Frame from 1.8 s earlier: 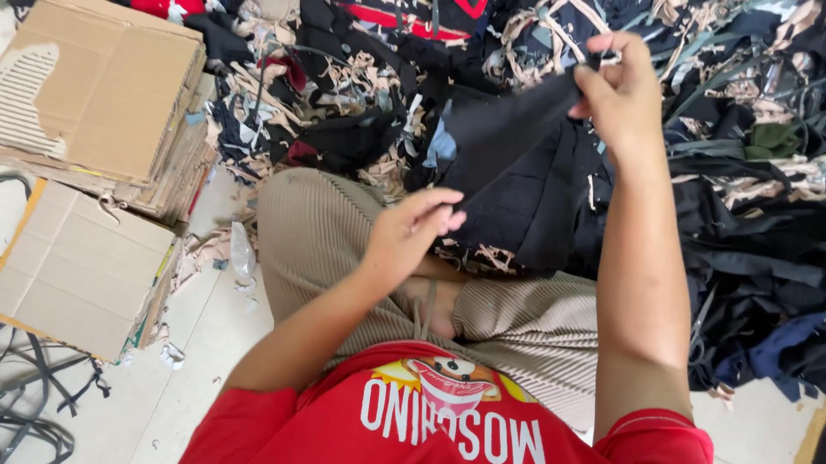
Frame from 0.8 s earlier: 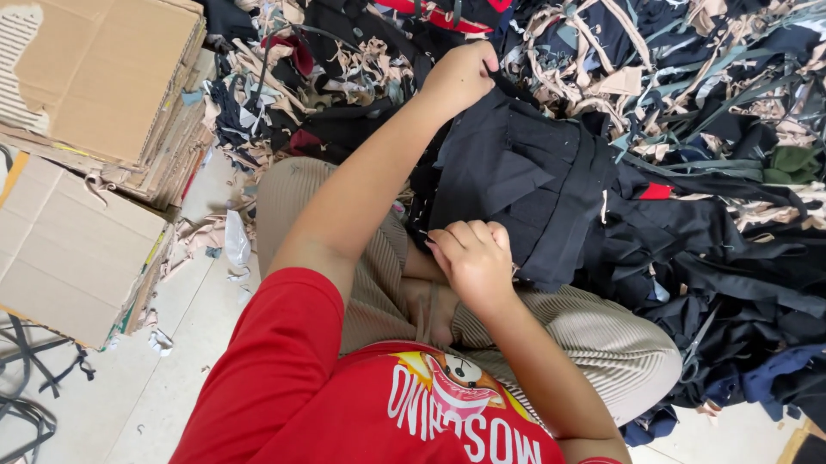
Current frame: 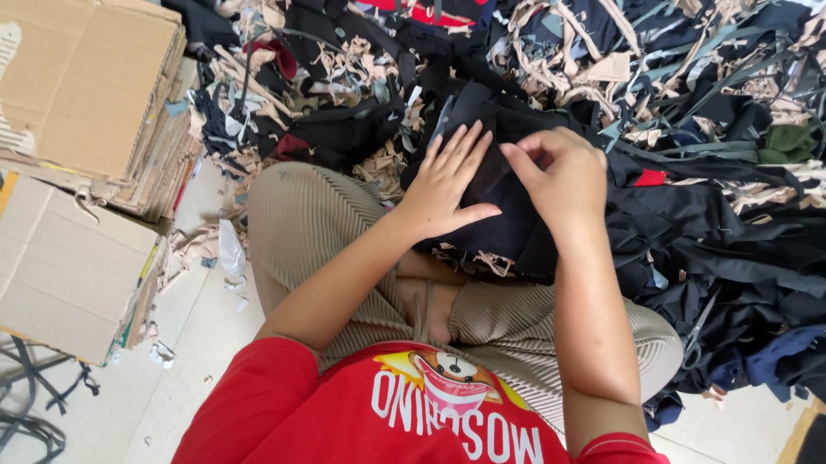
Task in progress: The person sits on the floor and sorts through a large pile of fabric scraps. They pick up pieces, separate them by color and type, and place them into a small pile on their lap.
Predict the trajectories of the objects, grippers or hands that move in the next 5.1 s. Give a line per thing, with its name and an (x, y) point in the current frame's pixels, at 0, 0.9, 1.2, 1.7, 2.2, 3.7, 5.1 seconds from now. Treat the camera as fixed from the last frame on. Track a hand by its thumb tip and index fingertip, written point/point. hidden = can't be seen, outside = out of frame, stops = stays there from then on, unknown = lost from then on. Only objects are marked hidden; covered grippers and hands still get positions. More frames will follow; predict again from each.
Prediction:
black fabric strip, tapered: (454, 139) (464, 187) stops
narrow black fabric strip: hidden (702, 238) (696, 236) outside (576, 158) (533, 146) (533, 146)
long black fabric strip: hidden hidden hidden hidden hidden (663, 239) (583, 253)
left hand: (500, 212)/(489, 137) (651, 220)/(658, 220) (655, 217)/(663, 220) (799, 257)/(779, 253) (500, 115)/(506, 115) (644, 229)/(647, 230) (493, 330)/(486, 319)
right hand: (505, 154)/(520, 156) (658, 215)/(651, 209) (653, 247)/(658, 245) outside (622, 162)/(631, 155) (650, 230)/(657, 225) (656, 148)/(675, 125)

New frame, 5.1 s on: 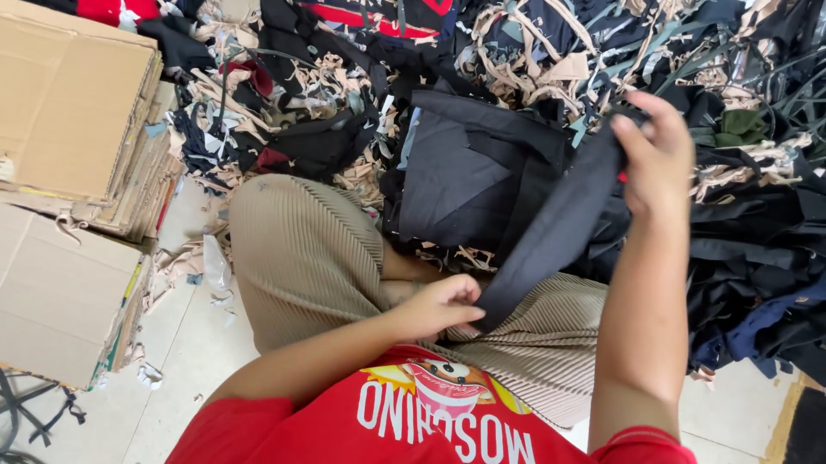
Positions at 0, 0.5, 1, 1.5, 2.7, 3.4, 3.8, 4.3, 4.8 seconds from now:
long black fabric strip: (558, 226) (522, 193) (493, 244) (471, 218) (493, 212) (491, 225) (490, 216) (471, 188) (471, 188)
left hand: (480, 311)/(473, 301) (485, 298)/(476, 289) (383, 212)/(384, 204) (388, 175)/(391, 174) (495, 216)/(501, 208) (571, 203)/(602, 165) (541, 154)/(550, 134) (470, 194)/(456, 145) (491, 173)/(488, 143)
right hand: (617, 121)/(631, 97) (537, 82)/(542, 65) (617, 239)/(634, 214) (587, 230)/(587, 223) (579, 223)/(584, 222) (582, 219)/(597, 210) (555, 211)/(555, 208) (500, 208)/(547, 176) (610, 199)/(608, 194)

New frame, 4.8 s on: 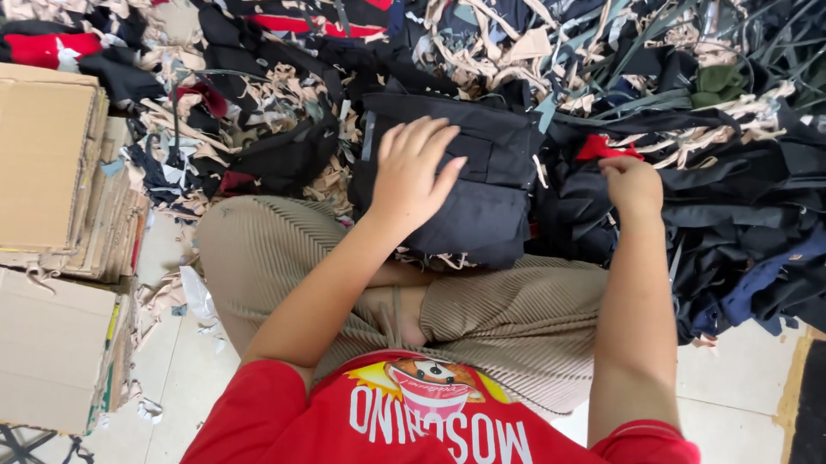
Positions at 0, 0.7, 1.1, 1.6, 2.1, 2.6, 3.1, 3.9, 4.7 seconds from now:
wide black fabric strip: (600, 193) (651, 180) (527, 182) (463, 128) (452, 126) (431, 142) stops
torn brown cardboard sheet: (28, 161) (28, 161) (28, 161) (28, 161) (28, 161) (28, 161) (28, 161) (28, 161) (6, 138)
left hand: (465, 163)/(459, 133) (604, 155)/(598, 175) (511, 248)/(506, 227) (410, 122)/(395, 96) (381, 127)/(397, 97) (459, 144)/(443, 100) (458, 153)/(441, 108) (401, 125)/(395, 94) (138, 173)/(121, 144)
right hand: (599, 171)/(597, 166) (694, 153)/(717, 117) (598, 122)/(607, 78) (552, 163)/(567, 129) (544, 157)/(552, 127) (473, 142)/(503, 109) (471, 148)/(502, 117) (450, 139)/(475, 99) (234, 124)/(230, 116)

